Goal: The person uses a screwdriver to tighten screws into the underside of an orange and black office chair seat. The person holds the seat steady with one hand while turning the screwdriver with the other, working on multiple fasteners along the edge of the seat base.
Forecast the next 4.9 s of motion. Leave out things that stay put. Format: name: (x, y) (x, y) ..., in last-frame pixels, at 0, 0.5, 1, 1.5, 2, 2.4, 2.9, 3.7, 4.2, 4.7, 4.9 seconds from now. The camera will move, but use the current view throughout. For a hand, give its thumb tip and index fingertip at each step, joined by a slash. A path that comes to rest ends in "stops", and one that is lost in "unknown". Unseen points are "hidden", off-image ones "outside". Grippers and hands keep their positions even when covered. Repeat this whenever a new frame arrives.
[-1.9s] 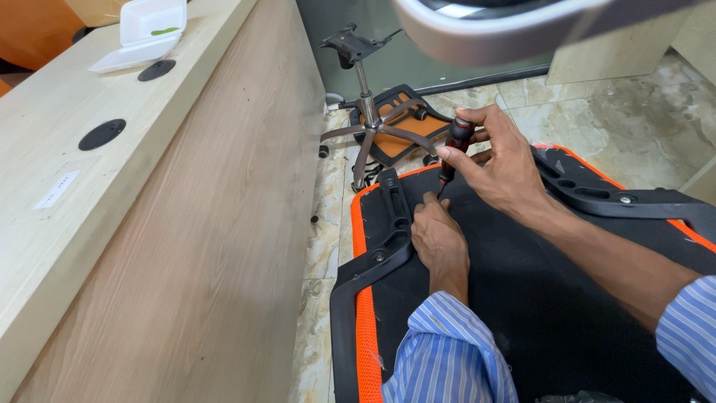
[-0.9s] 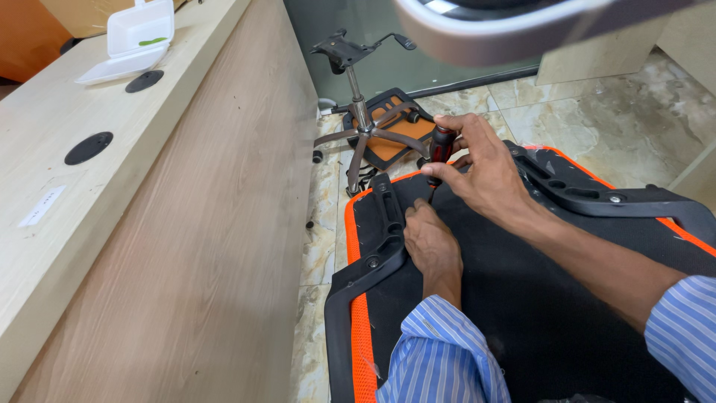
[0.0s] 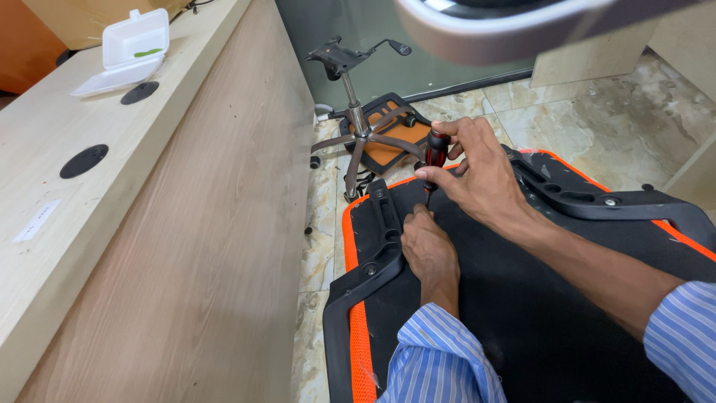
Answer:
right hand: (424, 174)/(439, 129) (428, 168)/(439, 129) (424, 162)/(440, 125) (426, 159)/(440, 129) (424, 166)/(440, 127) (421, 168)/(435, 130) (428, 160)/(450, 129) (425, 158)/(444, 129) (430, 150)/(453, 127) (417, 163)/(439, 131) (426, 155)/(445, 125)

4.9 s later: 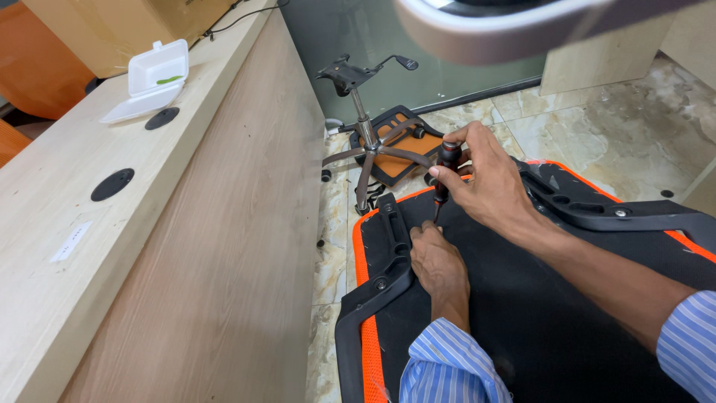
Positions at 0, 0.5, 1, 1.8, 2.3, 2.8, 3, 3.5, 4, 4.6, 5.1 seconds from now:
right hand: (433, 172)/(451, 142) (418, 191)/(436, 151) (431, 180)/(447, 149) (431, 179)/(447, 151) (435, 177)/(453, 144) (434, 178)/(450, 143) (435, 175)/(453, 143) (437, 172)/(443, 140) (429, 175)/(445, 142) (430, 169)/(445, 136) (428, 168)/(444, 134)

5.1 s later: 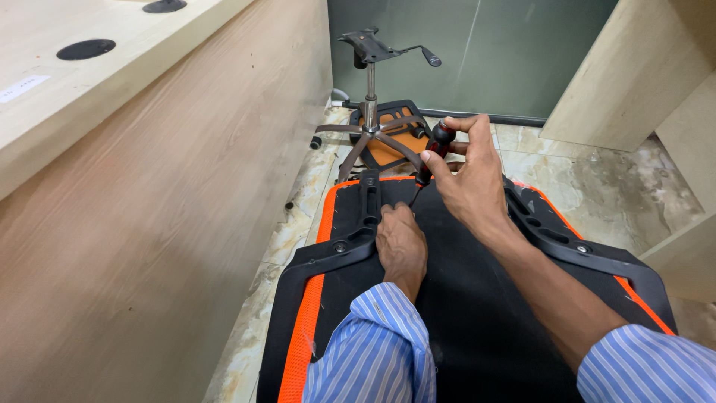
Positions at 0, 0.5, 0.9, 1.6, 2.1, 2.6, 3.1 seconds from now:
left hand: (412, 216)/(403, 216) (412, 221)/(405, 215) (414, 221)/(406, 214) (411, 226)/(406, 215) (411, 228)/(405, 217) (413, 231)/(404, 216) (412, 222)/(405, 217)

